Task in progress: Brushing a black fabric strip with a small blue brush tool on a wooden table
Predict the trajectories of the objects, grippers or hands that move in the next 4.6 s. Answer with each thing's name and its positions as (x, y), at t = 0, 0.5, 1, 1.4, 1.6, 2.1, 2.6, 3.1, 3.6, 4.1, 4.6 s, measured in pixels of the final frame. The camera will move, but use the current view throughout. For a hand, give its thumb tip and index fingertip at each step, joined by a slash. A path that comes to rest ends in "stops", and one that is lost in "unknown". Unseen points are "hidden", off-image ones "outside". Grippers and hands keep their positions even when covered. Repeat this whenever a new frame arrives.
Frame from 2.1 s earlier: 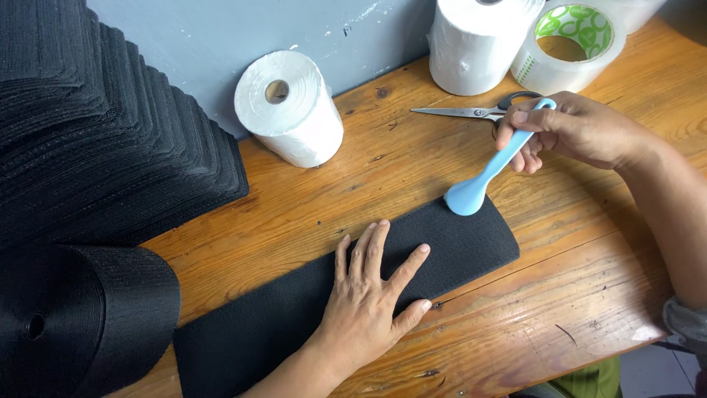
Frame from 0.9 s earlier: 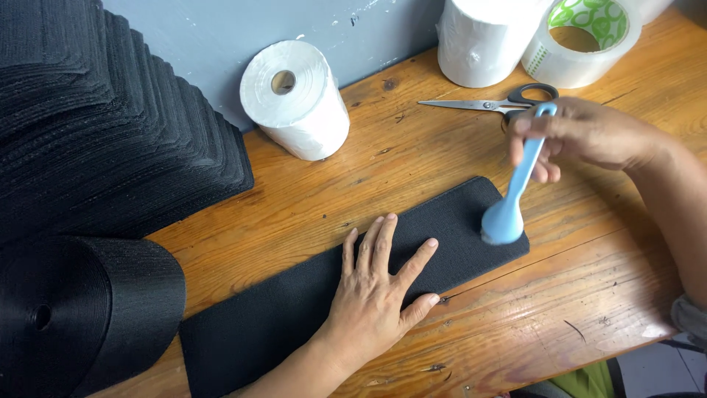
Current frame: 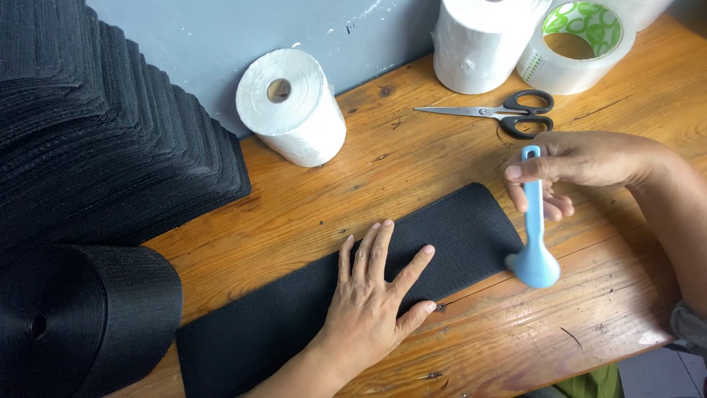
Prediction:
small blue brush: (535, 224) (511, 131) (493, 186) (488, 179) (486, 169) (487, 181) (452, 147) (507, 165) (490, 164) (498, 150) (477, 175)
left hand: (434, 304)/(431, 247) (433, 304)/(430, 246) (434, 304)/(431, 246) (434, 303)/(431, 246) (433, 304)/(431, 247) (433, 302)/(431, 246) (433, 302)/(426, 252) (433, 302)/(426, 250) (429, 296)/(419, 249) stops
right hand: (509, 174)/(524, 215) (552, 71)/(524, 106) (527, 161)/(510, 168) (508, 164)/(512, 169) (506, 151)/(507, 152) (493, 170)/(496, 165) (471, 150)/(466, 137) (511, 127)/(505, 136) (515, 153)/(506, 150) (511, 155)/(513, 131) (491, 176)/(493, 163)

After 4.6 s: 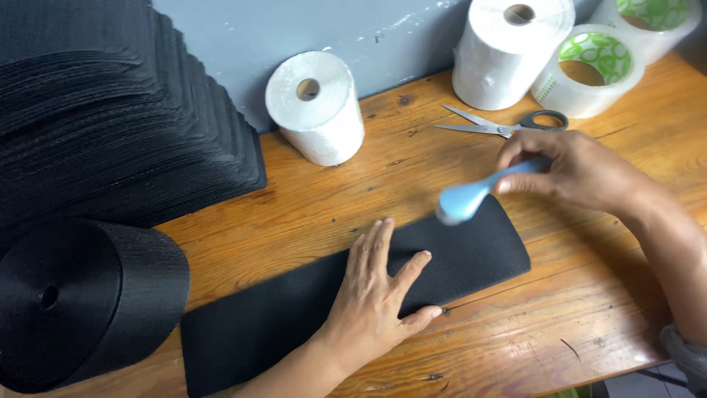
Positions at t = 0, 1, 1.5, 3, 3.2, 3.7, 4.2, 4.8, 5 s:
small blue brush: (486, 186) (441, 121) (458, 129) (468, 388) (472, 359) (507, 198) (543, 136) (555, 144) (512, 173)
black fabric strip: (353, 296) (352, 299) (353, 303) (326, 287) (328, 287) (330, 280) (321, 271) stops
left hand: (439, 309)/(426, 254) (438, 317)/(428, 234) (436, 332)/(421, 221) (324, 242)/(317, 191) (329, 234)/(326, 191) (326, 225)/(320, 190) (315, 223)/(307, 191) (319, 226)/(311, 195) (324, 230)/(314, 195)
right hand: (500, 188)/(503, 176) (454, 123)/(460, 113) (471, 131)/(475, 128) (482, 387)/(474, 374) (485, 328)/(481, 336) (529, 182)/(520, 182) (557, 125)/(573, 123) (571, 122)/(581, 126) (539, 154)/(528, 156)

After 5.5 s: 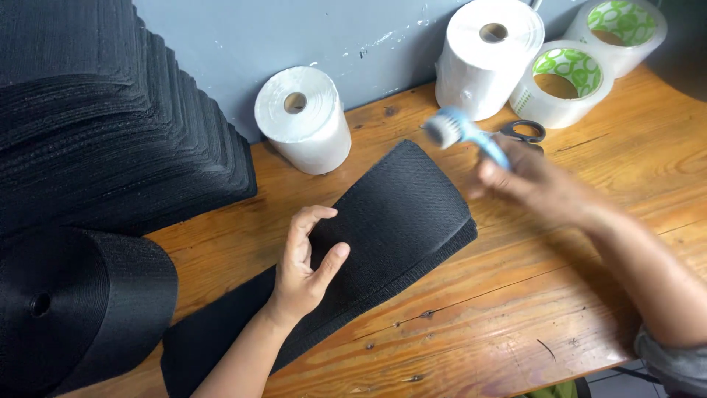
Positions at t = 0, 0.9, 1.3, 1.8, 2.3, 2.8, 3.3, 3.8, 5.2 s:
small blue brush: (470, 134) (461, 140) (462, 138) (452, 148) (443, 158) (452, 156) (450, 160) (443, 170) (443, 192)
black fabric strip: (323, 274) (331, 280) (330, 273) (327, 280) (328, 282) (324, 284) (324, 284) (324, 284) (324, 299)
left hand: (341, 245)/(332, 214) (396, 301)/(379, 220) (376, 280)/(366, 212) (383, 289)/(385, 228) (383, 297)/(384, 232) (388, 295)/(385, 234) (395, 289)/(380, 226) (396, 284)/(374, 222) (397, 299)/(378, 237)
right hand: (482, 169)/(481, 176) (459, 191)/(485, 171) (464, 180)/(482, 173) (461, 193)/(472, 176) (457, 201)/(467, 186) (456, 196)/(476, 181) (456, 195)/(468, 188) (452, 207)/(466, 196) (456, 226)/(473, 211)

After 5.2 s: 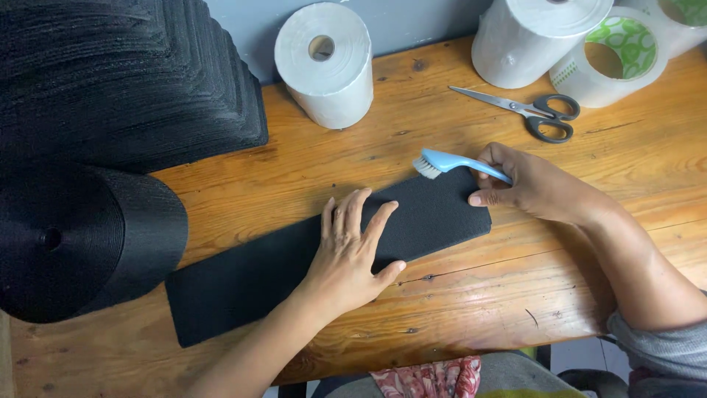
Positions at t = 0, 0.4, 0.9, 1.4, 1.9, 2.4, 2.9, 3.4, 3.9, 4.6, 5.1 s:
small blue brush: (462, 164) (455, 165) (448, 170) (448, 177) (453, 181) (485, 157) (501, 189) (534, 171) (516, 179) (534, 200) (538, 197)
left hand: (402, 263)/(392, 205) (432, 256)/(416, 194) (439, 262)/(418, 193) stops
right hand: (469, 200)/(489, 187) (464, 199)/(477, 190) (468, 200)/(478, 183) (468, 207)/(478, 186) (468, 201)/(480, 186) (515, 157)/(520, 156) (527, 176)/(519, 171) (587, 183)/(567, 170) (544, 140)/(532, 165) (537, 174)/(540, 189) (546, 157)/(546, 188)

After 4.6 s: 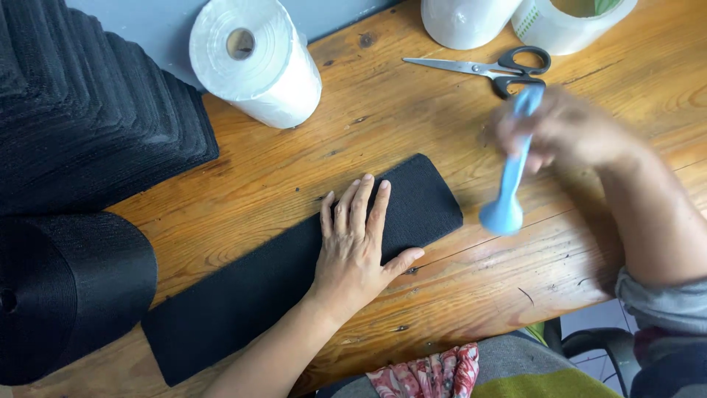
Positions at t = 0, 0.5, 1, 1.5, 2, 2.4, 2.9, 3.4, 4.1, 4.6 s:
small blue brush: (511, 171) (513, 168) (464, 121) (453, 158) (451, 130) (446, 137) (449, 155) (458, 156) (440, 139) (450, 200)
left hand: (422, 251)/(386, 184) (423, 253)/(386, 186) (415, 253)/(388, 187) (408, 251)/(387, 192) (411, 253)/(386, 194) (411, 253)/(383, 195) (412, 254)/(385, 195) (410, 256)/(384, 199) (411, 260)/(383, 202) (412, 261)/(369, 185)
right hand: (511, 142)/(517, 158) (515, 124)/(521, 157) (496, 79)/(486, 106) (472, 124)/(466, 144) (483, 98)/(472, 121) (481, 110)/(466, 135) (484, 122)/(473, 151) (489, 114)/(481, 141) (472, 102)/(458, 125) (466, 164)/(468, 191)

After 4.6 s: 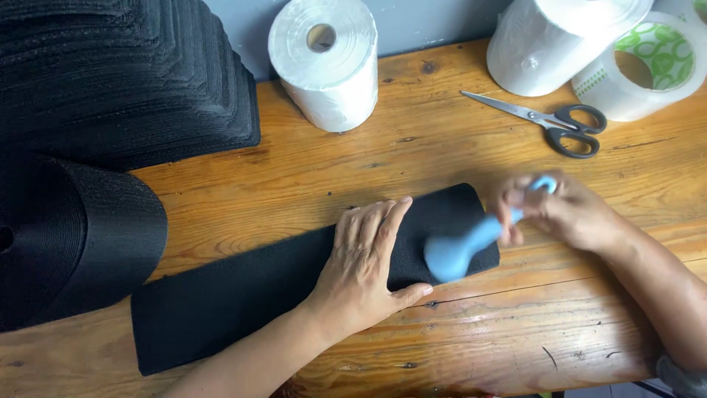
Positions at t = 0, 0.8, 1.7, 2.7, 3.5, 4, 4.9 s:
small blue brush: (484, 233) (491, 251) (524, 224) (527, 151) (498, 173) (493, 168) (464, 183)
left hand: (431, 290)/(405, 200) (434, 289)/(408, 202) (433, 285)/(418, 215) stops
right hand: (508, 200)/(504, 228) (503, 215)/(509, 247) (537, 186)/(533, 214) (570, 117)/(546, 142) (534, 146)/(513, 170) (531, 146)/(506, 165) (498, 161)/(469, 179)

